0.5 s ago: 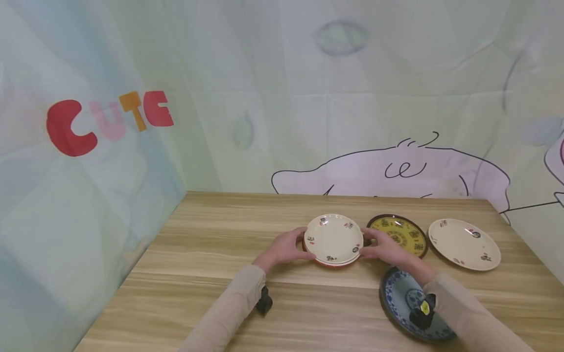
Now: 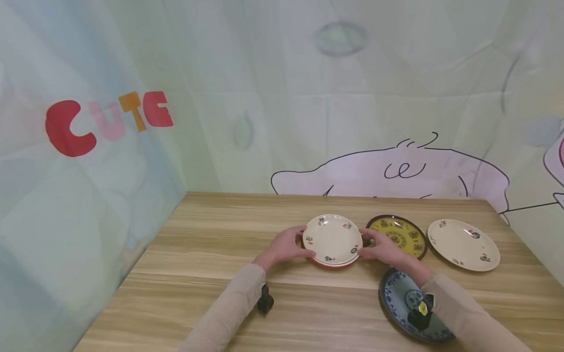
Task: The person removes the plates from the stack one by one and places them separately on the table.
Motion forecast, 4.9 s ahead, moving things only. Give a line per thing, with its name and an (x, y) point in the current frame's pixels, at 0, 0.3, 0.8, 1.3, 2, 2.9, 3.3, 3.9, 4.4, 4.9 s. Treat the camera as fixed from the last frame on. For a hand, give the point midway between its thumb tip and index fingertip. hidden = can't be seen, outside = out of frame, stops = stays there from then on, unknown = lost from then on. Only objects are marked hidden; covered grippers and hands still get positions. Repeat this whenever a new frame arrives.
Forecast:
small cream plate with floral pattern: (332, 239) (333, 239) (332, 239) (332, 239) (330, 239) (324, 238) (313, 229) (285, 224) (271, 226) (270, 232)
left hand: (301, 239) (301, 238) (300, 237) (299, 237) (295, 235) (289, 232) (279, 226) (252, 222) (237, 226) (237, 232)

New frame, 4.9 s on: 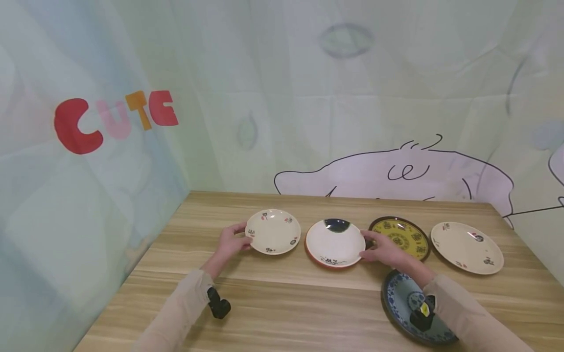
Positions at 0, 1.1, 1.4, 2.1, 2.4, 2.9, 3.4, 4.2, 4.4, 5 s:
left hand: (240, 231) (241, 239) (241, 240) (236, 230) (248, 225) (284, 232) (293, 237) (299, 239) (299, 239) (299, 234)

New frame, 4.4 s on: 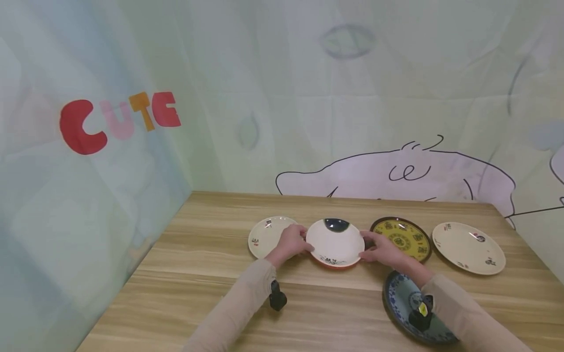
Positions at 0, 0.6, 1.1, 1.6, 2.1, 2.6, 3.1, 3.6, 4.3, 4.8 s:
white plate with dark patch: (336, 242) (335, 239) (333, 237) (319, 228) (295, 223) (260, 217) (236, 221) (219, 226) (217, 234) (220, 237)
left hand: (300, 239) (300, 234) (297, 231) (284, 223) (260, 221) (227, 219) (203, 226) (188, 233) (185, 241) (188, 244)

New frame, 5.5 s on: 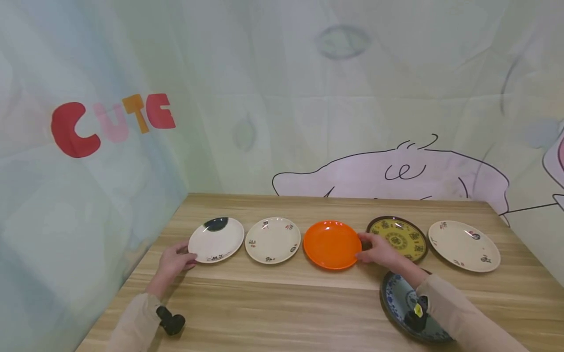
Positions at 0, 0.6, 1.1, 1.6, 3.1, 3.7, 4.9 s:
orange plate: (332, 244) (332, 244) (332, 245) (332, 244) (281, 281) (266, 300) (264, 297)
right hand: (344, 244) (343, 244) (344, 243) (345, 242) (298, 268) (284, 284) (281, 281)

